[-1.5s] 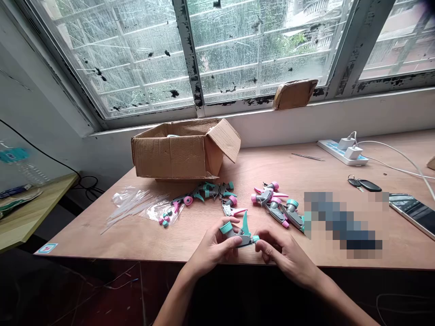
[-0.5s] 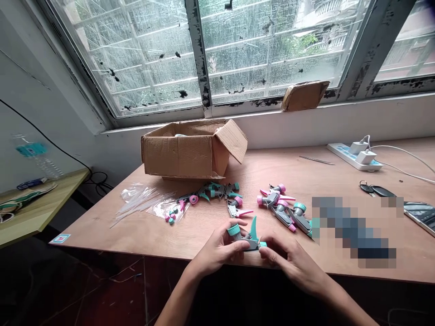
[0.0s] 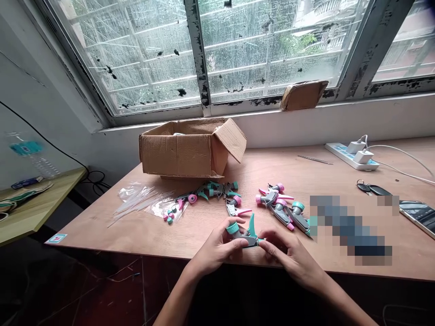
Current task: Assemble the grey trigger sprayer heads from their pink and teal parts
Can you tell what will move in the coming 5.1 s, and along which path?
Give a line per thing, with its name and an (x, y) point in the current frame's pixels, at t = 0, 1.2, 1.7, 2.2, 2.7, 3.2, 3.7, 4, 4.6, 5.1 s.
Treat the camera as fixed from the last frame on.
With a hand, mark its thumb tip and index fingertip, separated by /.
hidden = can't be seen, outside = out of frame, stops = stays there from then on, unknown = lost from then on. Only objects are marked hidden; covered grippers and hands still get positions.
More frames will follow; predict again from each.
small teal nozzle cap: (261, 242) (261, 240) (262, 244) (259, 240) (260, 245) (261, 245) (262, 242) (263, 240) (265, 237) (270, 234)
left hand: (249, 241)/(247, 224) (249, 240)/(246, 224) (250, 242)/(247, 225) (247, 236)/(244, 222) (249, 242)/(247, 225) (247, 239)/(246, 223) (253, 255)/(250, 224) (225, 226)/(247, 219) (237, 230)/(246, 225) (250, 245)/(251, 219)
right hand: (259, 244)/(256, 244) (259, 244)/(258, 245) (257, 248)/(260, 253) (261, 244)/(255, 239) (259, 247)/(260, 257) (257, 251)/(251, 245) (260, 248)/(270, 268) (265, 241)/(262, 253) (265, 239)/(264, 251) (271, 233)/(273, 253)

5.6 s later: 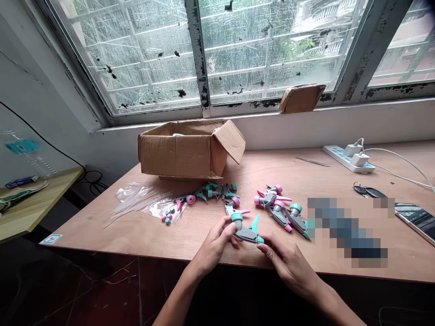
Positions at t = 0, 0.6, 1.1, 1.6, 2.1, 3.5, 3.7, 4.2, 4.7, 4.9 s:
grey sprayer head with teal trigger: (246, 233) (253, 241) (251, 238) (249, 240) (254, 245) (298, 210) stops
small teal nozzle cap: (261, 240) (263, 235) (265, 231) (265, 237) hidden hidden hidden hidden hidden hidden
left hand: (237, 224)/(243, 218) (246, 247)/(247, 237) (254, 255)/(248, 225) (256, 255)/(251, 236) (241, 248)/(258, 245) (237, 235)/(239, 218) (226, 223)/(222, 210) (186, 213)/(177, 204) (179, 213)/(179, 209) (179, 211)/(179, 208)
right hand: (260, 245)/(254, 247) (267, 233)/(275, 252) (265, 238)/(259, 235) (265, 236)/(267, 253) (267, 242)/(278, 264) (289, 215)/(278, 221) (283, 221)/(274, 228) (277, 227)/(272, 233) (275, 228)/(271, 235) (275, 229)/(270, 237)

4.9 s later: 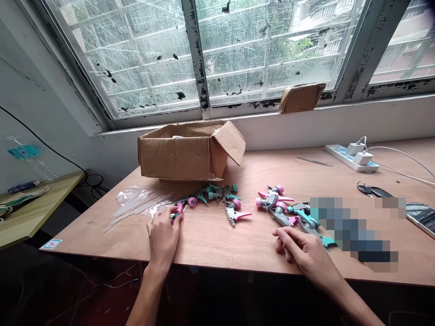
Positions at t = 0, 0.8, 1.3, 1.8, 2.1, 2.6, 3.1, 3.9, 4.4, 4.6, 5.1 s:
grey sprayer head with teal trigger: (207, 194) (209, 191) (215, 187) (257, 215) (231, 214) (241, 229) stops
small teal nozzle cap: hidden hidden hidden hidden (263, 220) (261, 227) (264, 232) (263, 230) (260, 228) (261, 228) (260, 231)
left hand: (180, 214)/(179, 211) (213, 199)/(215, 194) (216, 198)/(215, 191) (262, 223)/(259, 217) (227, 218)/(234, 223) (246, 231)/(244, 230) (245, 226)/(247, 232) (245, 227)/(247, 227) (242, 225)/(244, 228) stops
right hand: (278, 232)/(273, 240) (276, 235)/(275, 248) (272, 233)/(270, 246) (260, 240)/(259, 234) (262, 225)/(260, 221) (260, 229)/(261, 228) (262, 238)/(261, 232) (269, 233)/(261, 228) (261, 241)/(258, 225) (259, 244)/(256, 243) (260, 243)/(255, 236)

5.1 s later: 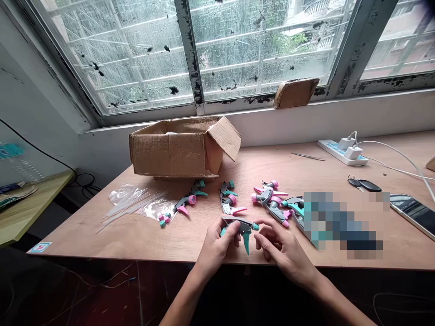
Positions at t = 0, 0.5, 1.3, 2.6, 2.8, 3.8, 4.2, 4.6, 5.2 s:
grey sprayer head with teal trigger: (238, 226) (243, 232) (242, 230) (254, 230) (258, 234) (268, 246) (255, 237) (267, 240) (261, 248)
small teal nozzle cap: (256, 226) (262, 236) (260, 232) (251, 211) (247, 220) (242, 235) (235, 226) (250, 241) (243, 235)
left hand: (240, 222)/(240, 226) (244, 228)/(246, 232) (243, 226)/(245, 227) (250, 234)/(257, 227) (248, 234)/(252, 225) (243, 234)/(243, 235) (237, 225)/(237, 229) (248, 238)/(248, 240) (241, 233)/(241, 238)
right hand: (255, 237)/(251, 231) (257, 238)/(251, 239) (257, 238)/(255, 231) (277, 256)/(260, 239) (267, 248)/(262, 239) (271, 252)/(260, 246) (272, 255)/(264, 231) (280, 229)/(272, 214) (273, 239)/(257, 231)

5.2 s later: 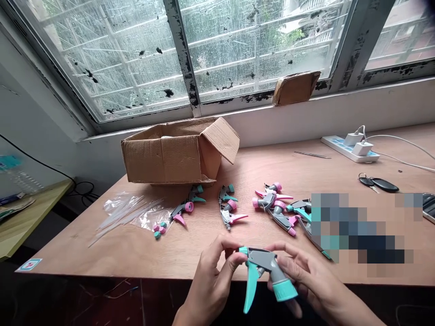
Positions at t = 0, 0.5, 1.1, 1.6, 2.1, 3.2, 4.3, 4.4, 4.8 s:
grey sprayer head with teal trigger: (265, 266) (265, 266) (269, 259) (270, 274) (271, 276) (276, 269) (305, 200) (307, 199) (301, 186)
small teal nozzle cap: (243, 252) (242, 248) (244, 250) (248, 259) (252, 271) (252, 268) hidden hidden hidden
left hand: (241, 250)/(241, 254) (243, 245)/(243, 254) (243, 247)/(244, 257) (245, 261)/(247, 262) (254, 274)/(263, 272) (256, 273)/(262, 275) (240, 249)/(244, 232) (236, 245)/(240, 230) (169, 225)/(165, 222)
right hand: (279, 256)/(261, 244) (278, 289)/(269, 269) (280, 269)/(271, 246) (267, 259)/(259, 290) unknown

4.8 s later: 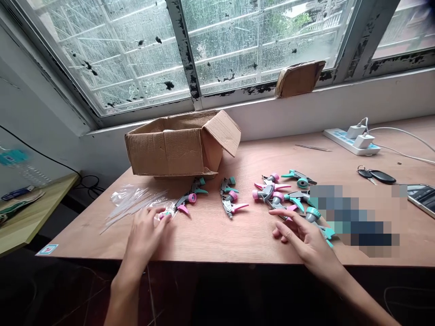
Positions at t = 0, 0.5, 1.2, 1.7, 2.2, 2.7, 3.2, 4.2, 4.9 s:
grey sprayer head with teal trigger: (226, 186) (226, 186) (232, 182) (265, 213) (264, 221) (269, 221) (268, 223) (272, 237) (272, 238)
small teal nozzle cap: hidden hidden hidden (267, 230) (235, 213) (247, 225) (248, 225) (252, 230) (251, 233)
left hand: (173, 214)/(170, 212) (183, 208)/(182, 204) (241, 180)/(239, 180) (267, 234)/(277, 227) (236, 217)/(237, 211) (253, 228)/(253, 225) (253, 228)/(254, 223) (256, 234)/(254, 225) (258, 237)/(254, 230)
right hand: (277, 223)/(272, 214) (274, 227)/(267, 227) (272, 229)/(267, 236) (274, 232)/(270, 208) (275, 231)/(276, 221) (280, 233)/(280, 223) (277, 237)/(275, 236) (276, 237)/(268, 243) (277, 238)/(268, 244)

